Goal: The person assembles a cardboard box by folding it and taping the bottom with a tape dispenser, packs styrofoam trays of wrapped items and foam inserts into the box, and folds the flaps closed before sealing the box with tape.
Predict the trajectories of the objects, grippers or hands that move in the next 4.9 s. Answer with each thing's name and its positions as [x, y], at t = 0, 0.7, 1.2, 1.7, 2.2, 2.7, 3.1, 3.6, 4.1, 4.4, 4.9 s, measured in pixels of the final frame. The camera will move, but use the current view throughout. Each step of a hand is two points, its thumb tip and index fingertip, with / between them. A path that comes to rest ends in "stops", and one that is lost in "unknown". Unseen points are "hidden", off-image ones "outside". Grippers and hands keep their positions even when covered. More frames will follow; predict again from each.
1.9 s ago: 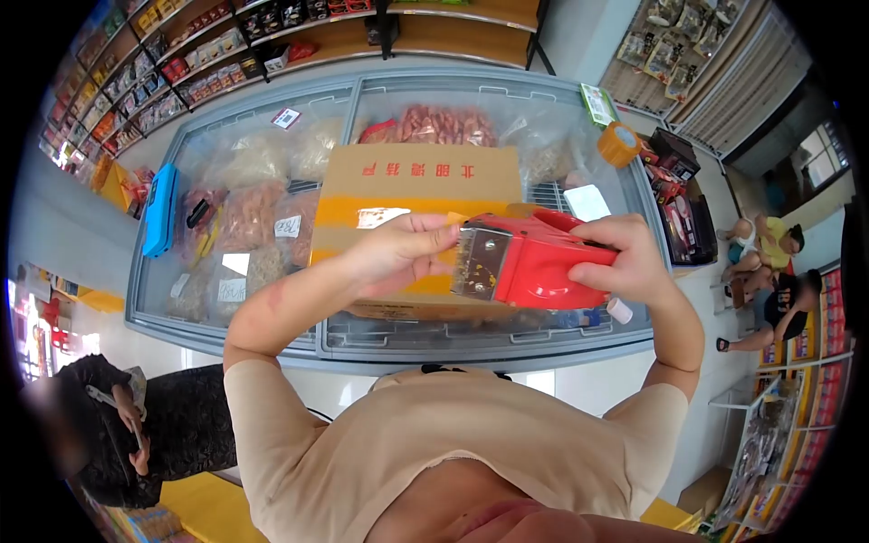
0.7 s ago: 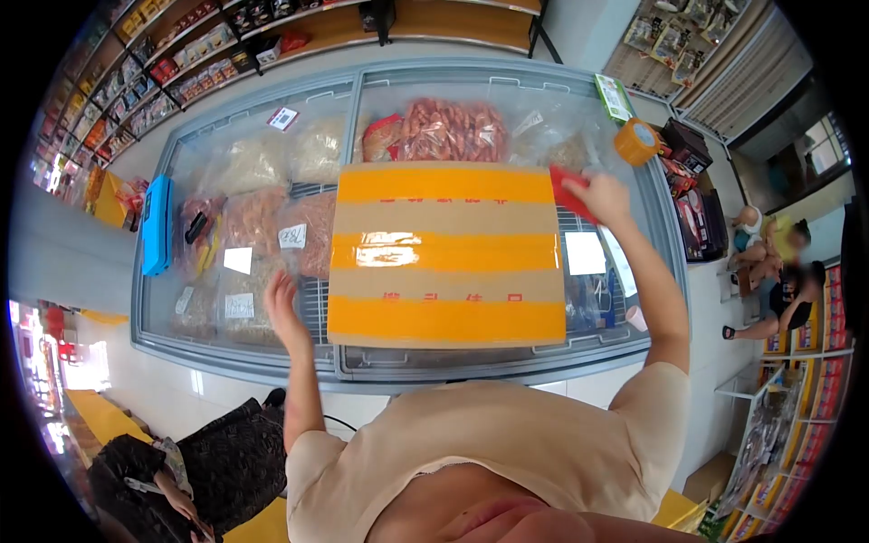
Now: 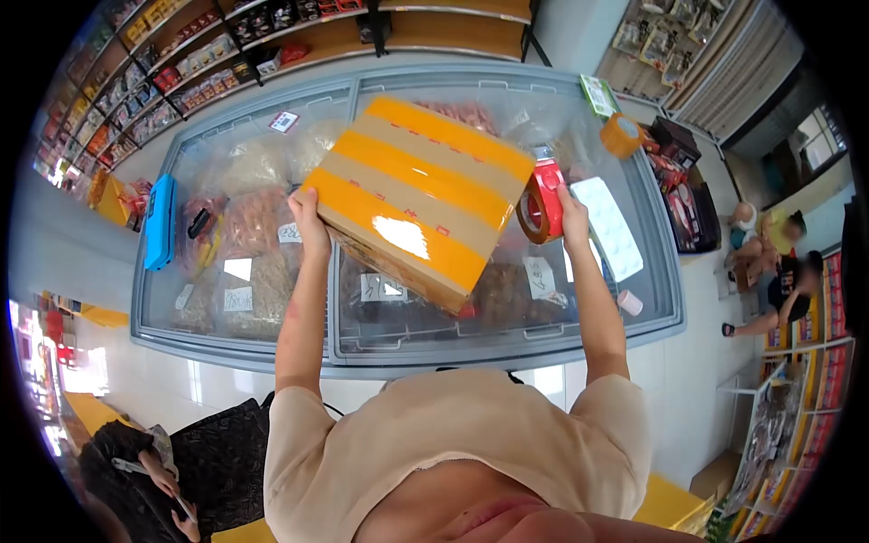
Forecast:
cardboard box with yellow tape: [418, 201] [402, 243] [402, 250] [402, 250] [402, 250] [402, 250] [402, 250] [402, 250] [402, 250] [398, 250] [406, 256]
red tape dispenser: [543, 198] [521, 239] [580, 289] [400, 248] [391, 233] [430, 275] [523, 391] [536, 391] [596, 272] [541, 296] [560, 272]
white and purple QR code card: [284, 121] [284, 121] [284, 121] [279, 121] [241, 210] [214, 287] stops
left hand: [309, 193]/[308, 188] [309, 176]/[321, 169] [279, 182]/[276, 178] [299, 134]/[290, 125] [274, 206]/[266, 207] [229, 225]/[226, 219] [440, 422]/[471, 369] [438, 379]/[451, 373] [195, 331]/[194, 334] [323, 324]/[317, 326] [285, 289]/[277, 283]
right hand: [562, 185]/[551, 196] [536, 248]/[519, 249] [571, 320]/[580, 312] [371, 277]/[413, 273] [370, 259]/[405, 252] [421, 305]/[468, 282] [567, 408]/[568, 364] [568, 382]/[566, 358] [598, 251]/[608, 255] [531, 289]/[543, 286] [558, 264]/[578, 265]

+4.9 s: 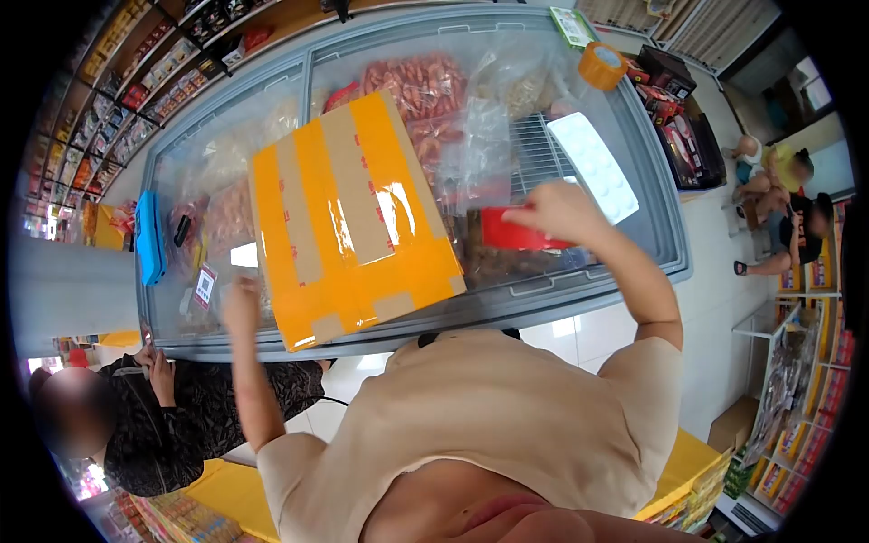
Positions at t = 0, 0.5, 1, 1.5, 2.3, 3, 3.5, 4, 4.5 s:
red tape dispenser: [519, 228] [458, 197] [423, 152] [514, 177] [493, 168] [361, 212] [382, 169] [502, 122] [477, 142]
left hand: [251, 282]/[244, 277] [299, 193]/[333, 166] [252, 153]/[294, 150] [185, 260]/[192, 267] [221, 279]/[210, 271] [248, 276]/[247, 227] [273, 192]/[291, 173] [238, 221]/[234, 226] [290, 203]/[282, 200]
right hand: [513, 219]/[541, 217] [522, 203]/[529, 151] [423, 108]/[452, 122] [508, 156]/[528, 160] [480, 159]/[513, 157] [354, 248]/[357, 171] [389, 174]/[389, 131] [484, 106]/[504, 108] [432, 166]/[450, 150]

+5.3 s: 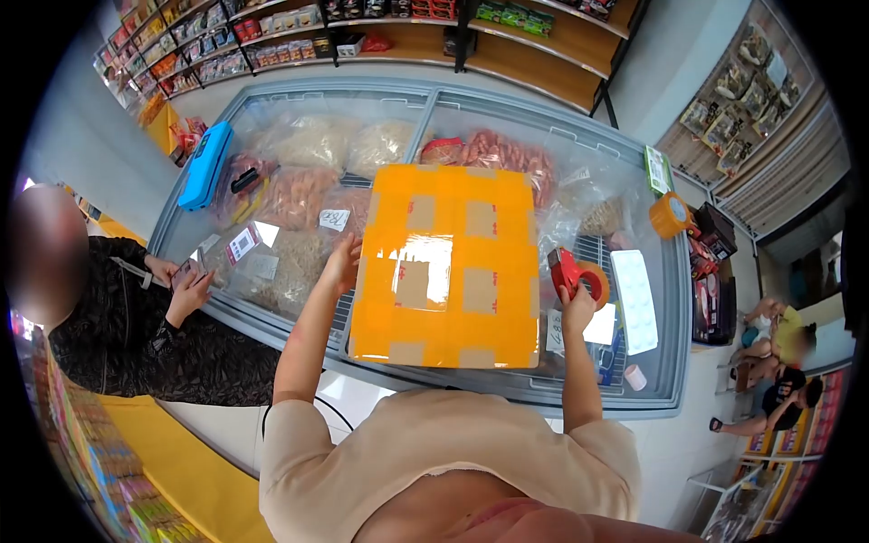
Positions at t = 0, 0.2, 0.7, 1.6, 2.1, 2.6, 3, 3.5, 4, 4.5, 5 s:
cardboard box with yellow tape: [447, 265] [446, 269] [444, 265] [466, 238] [469, 238] [479, 231] [481, 230] [480, 258] [463, 283] [463, 283] [463, 264]
right hand: [565, 287]/[579, 283] [525, 279]/[537, 261] [532, 244]/[514, 230] [565, 250]/[545, 226] [567, 255]/[546, 229] [566, 226]/[545, 205] [620, 263]/[614, 241] [581, 271]/[593, 248] outside outside [551, 298]/[568, 271]

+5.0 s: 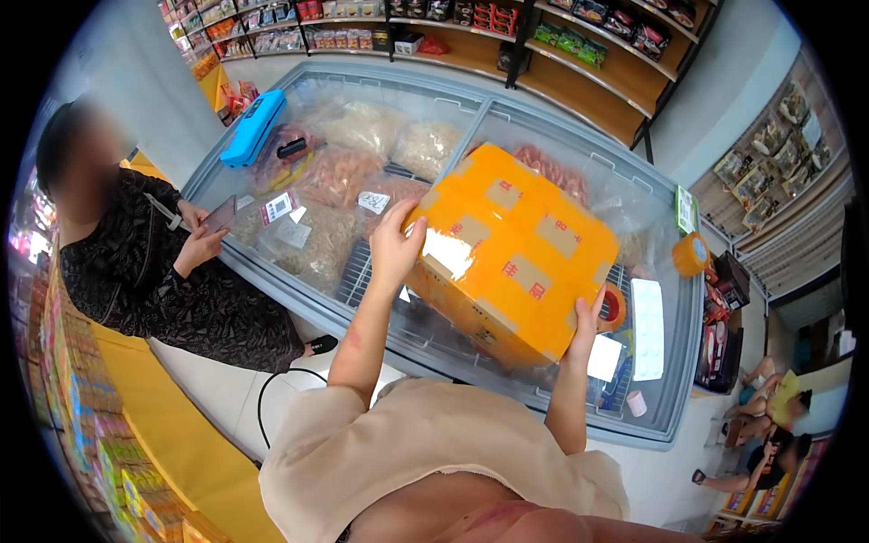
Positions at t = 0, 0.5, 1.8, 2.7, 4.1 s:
cardboard box with yellow tape: [509, 252] [519, 246] [522, 252] [522, 250] [539, 257]
left hand: [421, 219]/[412, 201] [441, 271]/[434, 247] [443, 273]/[445, 267] [444, 274]/[446, 267] [482, 197]/[462, 157]
right hand: [582, 300]/[599, 280] [618, 266]/[617, 247] [617, 291]/[608, 271] [618, 293]/[610, 272] [653, 244]/[649, 230]

